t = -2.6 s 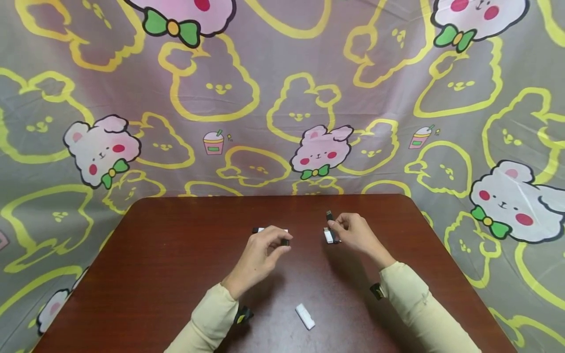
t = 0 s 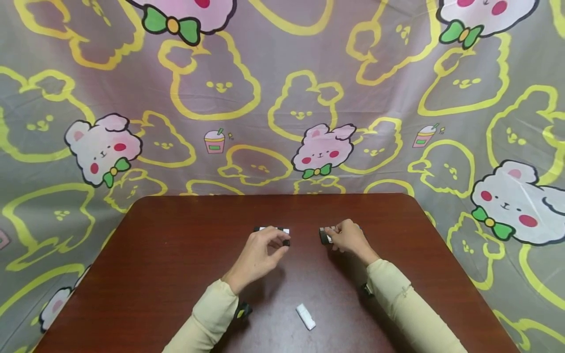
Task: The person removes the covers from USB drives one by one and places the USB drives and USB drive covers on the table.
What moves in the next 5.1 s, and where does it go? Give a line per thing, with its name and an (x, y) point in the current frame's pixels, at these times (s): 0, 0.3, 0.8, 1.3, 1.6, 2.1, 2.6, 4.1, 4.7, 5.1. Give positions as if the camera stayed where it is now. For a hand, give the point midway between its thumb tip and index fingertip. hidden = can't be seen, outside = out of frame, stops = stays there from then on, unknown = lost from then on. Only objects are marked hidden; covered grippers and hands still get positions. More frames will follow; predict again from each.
black USB drive cover: (286, 242) (288, 237) (293, 226) (297, 222) (296, 223) (295, 228) (294, 231) stops
left hand: (288, 246) (290, 239) (296, 228) (299, 222) (298, 223) (297, 227) (295, 230) (258, 240) (253, 258) (256, 263)
right hand: (331, 238) (335, 231) (337, 229) (334, 235) (331, 243) (323, 257) (324, 257) (303, 262) (304, 303) (308, 315)

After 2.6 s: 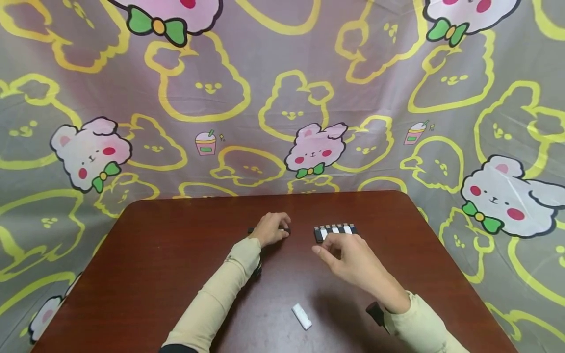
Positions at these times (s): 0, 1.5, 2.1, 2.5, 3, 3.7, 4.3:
white USB drive: (303, 318) (303, 318) (303, 318) (303, 318) (301, 318) (299, 307) (300, 261)
white USB drive cover: (297, 307) (297, 307) (297, 307) (297, 307) (295, 308) (295, 298) (298, 252)
left hand: (290, 229) (252, 241) (247, 260) (250, 264) (254, 267) (258, 266) (270, 255)
right hand: (317, 257) (297, 262) (299, 302) (303, 314) (301, 318) (299, 307) (298, 262)

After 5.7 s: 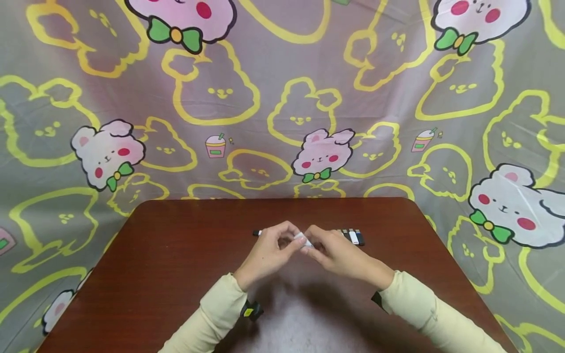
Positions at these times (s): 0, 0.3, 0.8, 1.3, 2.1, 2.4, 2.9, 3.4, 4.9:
white USB drive: (306, 243) (306, 246) (309, 255) (322, 224) (318, 223) (317, 232) (314, 240) stops
white USB drive cover: (299, 237) (299, 242) (291, 239) (288, 231) (281, 237) (281, 238) (280, 238) (282, 239) (301, 227)
left hand: (304, 242) (307, 248) (300, 247) (294, 237) (285, 240) (285, 243) (284, 243) (284, 245) (299, 228)
right hand: (301, 249) (300, 256) (302, 259) (318, 230) (320, 227) (319, 235) (317, 243) (322, 243) (341, 227)

